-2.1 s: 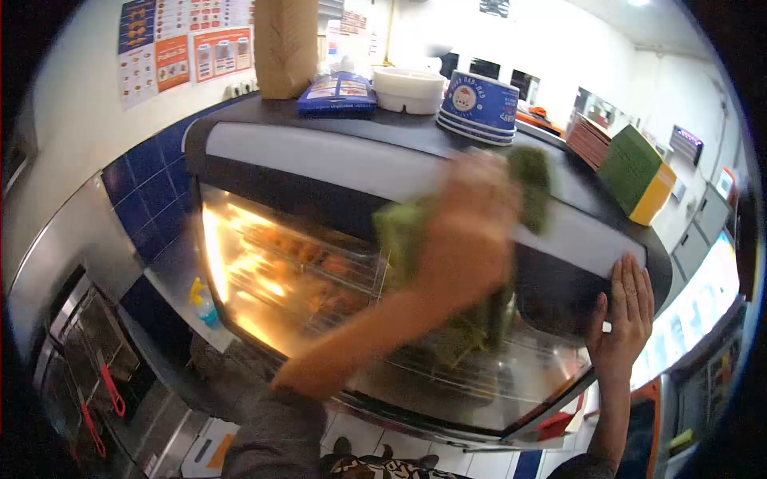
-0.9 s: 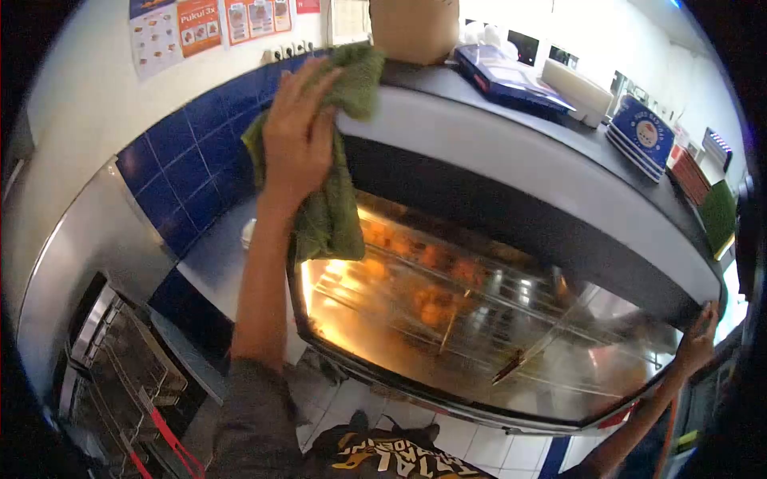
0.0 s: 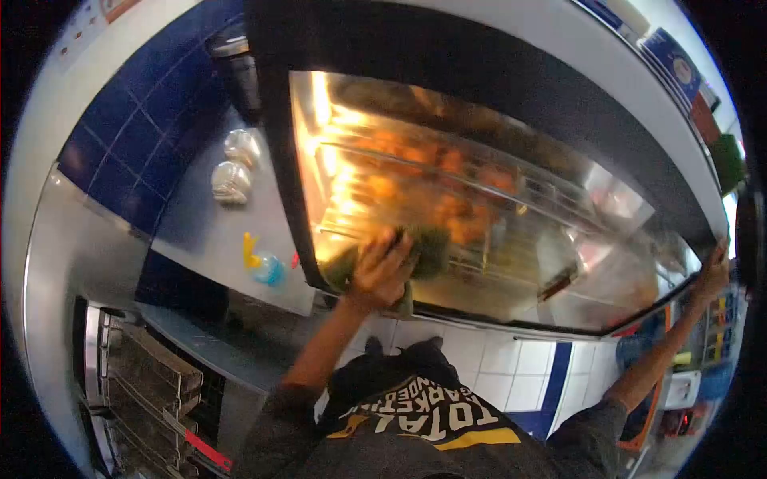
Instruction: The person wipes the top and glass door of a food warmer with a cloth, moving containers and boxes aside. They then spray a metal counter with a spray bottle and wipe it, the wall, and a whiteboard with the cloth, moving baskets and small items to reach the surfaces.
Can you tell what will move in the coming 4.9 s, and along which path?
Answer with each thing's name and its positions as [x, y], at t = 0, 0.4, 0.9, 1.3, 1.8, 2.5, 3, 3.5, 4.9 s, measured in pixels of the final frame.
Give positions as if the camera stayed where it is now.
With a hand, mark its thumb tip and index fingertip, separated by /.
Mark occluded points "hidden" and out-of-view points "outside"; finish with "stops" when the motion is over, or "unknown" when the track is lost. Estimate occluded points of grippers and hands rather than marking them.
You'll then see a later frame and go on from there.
green cleaning cloth: [393, 261] [442, 277] [432, 223] [434, 219] [463, 292] [441, 338] [435, 335] [439, 345] [555, 418]
blue spray bottle with yellow nozzle: [264, 265] [264, 265] [264, 265] [264, 265] [264, 265] [264, 265] [261, 285] [382, 329] [556, 355]
left hand: [401, 263]/[414, 251] [460, 281]/[479, 265] [434, 209]/[451, 192] [454, 200]/[468, 174] [441, 314]/[455, 291] [254, 261]/[236, 259] [254, 267]/[248, 265] [392, 306]/[395, 280] [596, 347]/[594, 335]
right hand: [718, 245]/[726, 240] [719, 242]/[726, 238] [719, 244]/[727, 235] [717, 246]/[727, 237] [603, 325]/[625, 287] [443, 344]/[447, 320] [439, 347]/[449, 326] [440, 358]/[451, 339] [569, 416]/[565, 407]

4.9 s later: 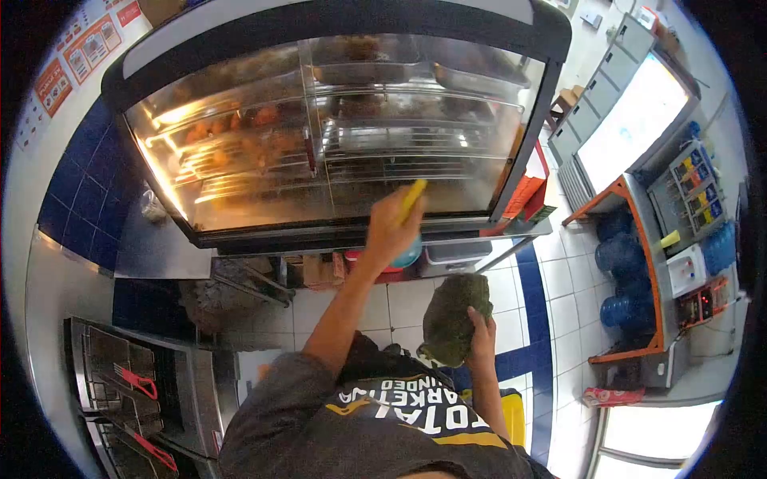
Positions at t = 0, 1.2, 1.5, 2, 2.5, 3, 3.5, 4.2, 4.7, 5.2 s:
green cleaning cloth: [455, 317] [213, 99] [212, 127] [177, 120] [225, 116] [286, 117] [320, 106] [423, 163] [481, 151] [496, 155]
blue spray bottle with yellow nozzle: [405, 237] [166, 252] [165, 252] [157, 243] [154, 234] [174, 239] stops
left hand: [418, 199]/[416, 191] [153, 240]/[147, 246] [158, 239]/[144, 245] [155, 241]/[145, 247] [152, 234]/[145, 233] [149, 214]/[145, 210] [157, 199]/[143, 190] [157, 157]/[146, 138] [232, 122]/[222, 95] [293, 110]/[278, 83]
right hand: [472, 310]/[468, 303] [201, 143]/[187, 115] [206, 160]/[188, 133] [173, 159]/[155, 142] [211, 163]/[201, 136] [253, 133]/[282, 110] [324, 100]/[343, 63] [430, 153]/[462, 148] [469, 142]/[505, 134] [468, 153]/[501, 138]

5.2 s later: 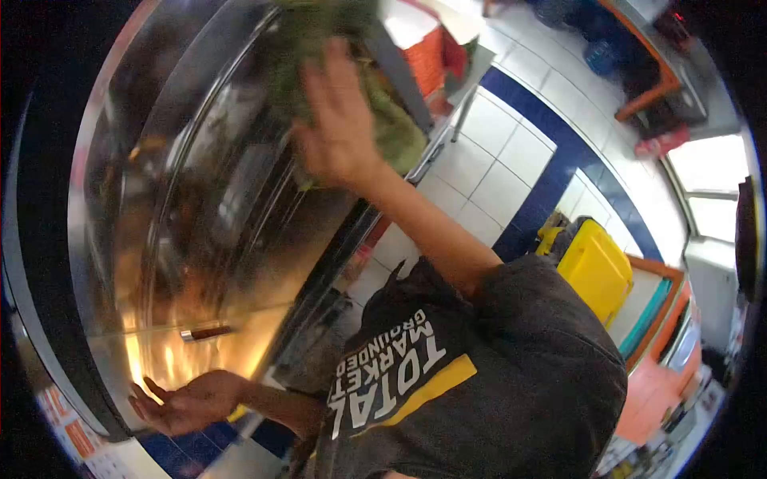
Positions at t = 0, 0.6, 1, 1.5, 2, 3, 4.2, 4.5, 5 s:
green cleaning cloth: [342, 90] [339, 226] [289, 257] [331, 270] [295, 331] [228, 369] [210, 405] [177, 408] [201, 394]
left hand: [167, 412]/[137, 405] [219, 449]/[199, 449] [250, 435]/[233, 437] [297, 367]/[282, 361] [321, 341]/[312, 332] [227, 356]/[213, 373] [203, 397]/[194, 406] [167, 392]/[152, 403] [196, 383]/[183, 387]
right hand: [308, 128]/[319, 68] [339, 263]/[313, 266] [321, 281]/[287, 290] [363, 286]/[333, 293] [321, 337]/[296, 337] [246, 323]/[231, 319] [216, 330]/[217, 321] [218, 329]/[218, 320] [215, 333]/[216, 328]

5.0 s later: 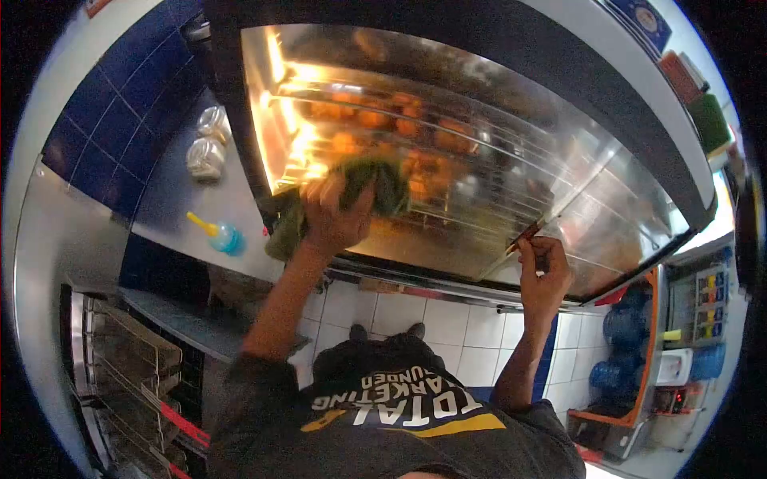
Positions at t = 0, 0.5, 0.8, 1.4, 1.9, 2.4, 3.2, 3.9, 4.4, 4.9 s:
green cleaning cloth: [348, 198] [362, 247] [433, 124] [467, 196] [597, 215] [561, 233] [532, 286] [507, 283] [547, 226] [418, 343]
left hand: [365, 187]/[357, 165] [405, 247]/[407, 232] [481, 153]/[510, 130] [493, 217]/[516, 205] [584, 233]/[607, 210] [560, 236]/[569, 220] [543, 288]/[562, 279] [502, 288]/[496, 273] [537, 257]/[545, 236] [413, 340]/[402, 321]
right hand: [527, 242]/[533, 243] [528, 243]/[532, 243] [527, 244]/[530, 243] [525, 248]/[527, 242] [568, 279]/[566, 269] [613, 287]/[619, 278] [607, 294]/[612, 282] [606, 292]/[609, 282] [604, 292]/[606, 283] [431, 337]/[427, 316]

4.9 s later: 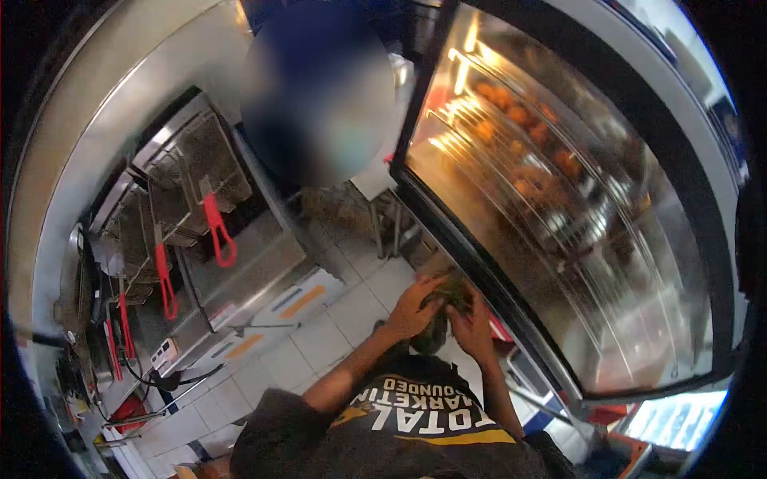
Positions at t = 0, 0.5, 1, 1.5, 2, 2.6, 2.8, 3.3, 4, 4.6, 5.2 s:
green cleaning cloth: [439, 305] [320, 189] [301, 130] [300, 106] [303, 100] [246, 35] [264, 3] [309, 1] outside [371, 3] [353, 56]
blue spray bottle with yellow nozzle: [351, 148] [351, 148] [351, 148] [351, 148] [324, 79] [323, 68] [330, 95] [336, 105] stops
left hand: [437, 301]/[440, 279] [311, 218]/[316, 219] [269, 139]/[284, 128] [288, 96]/[309, 91] [289, 93]/[308, 92] [247, 34]/[245, 27] [273, 3]/outside outside outside [374, 6]/outside [355, 58]/[364, 57]
right hand: [454, 306]/[462, 288] [334, 193]/[333, 171] [327, 149]/[324, 131] [345, 141]/[364, 118] [319, 60]/[318, 58] [317, 53]/[319, 47] [325, 78]/[329, 71] [328, 96]/[350, 80] [376, 112]/[387, 109] stops

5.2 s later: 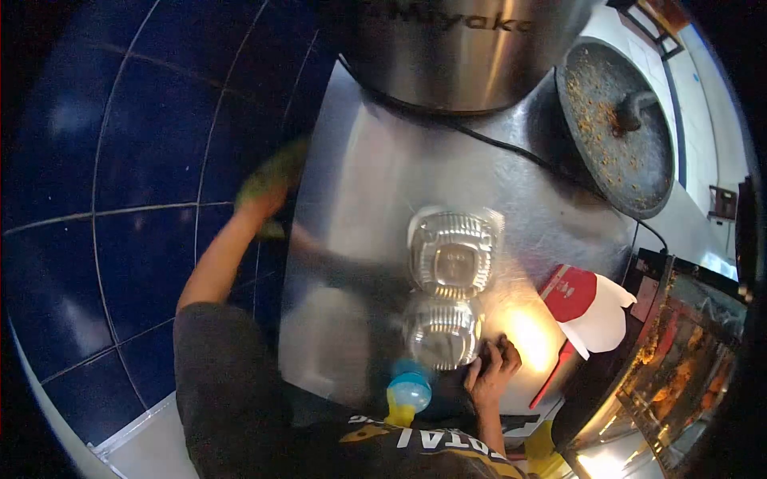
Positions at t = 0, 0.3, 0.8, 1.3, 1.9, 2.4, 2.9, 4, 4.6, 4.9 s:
green cleaning cloth: [273, 180] [257, 118] [242, 337] [76, 424] [92, 432] [42, 281] [88, 56] [202, 14] [300, 136] [273, 240]
left hand: [282, 181]/[291, 158] [261, 115]/[271, 95] [244, 341]/[242, 330] [87, 406]/[60, 406] [106, 424]/[85, 420] [49, 263]/[24, 241] unknown

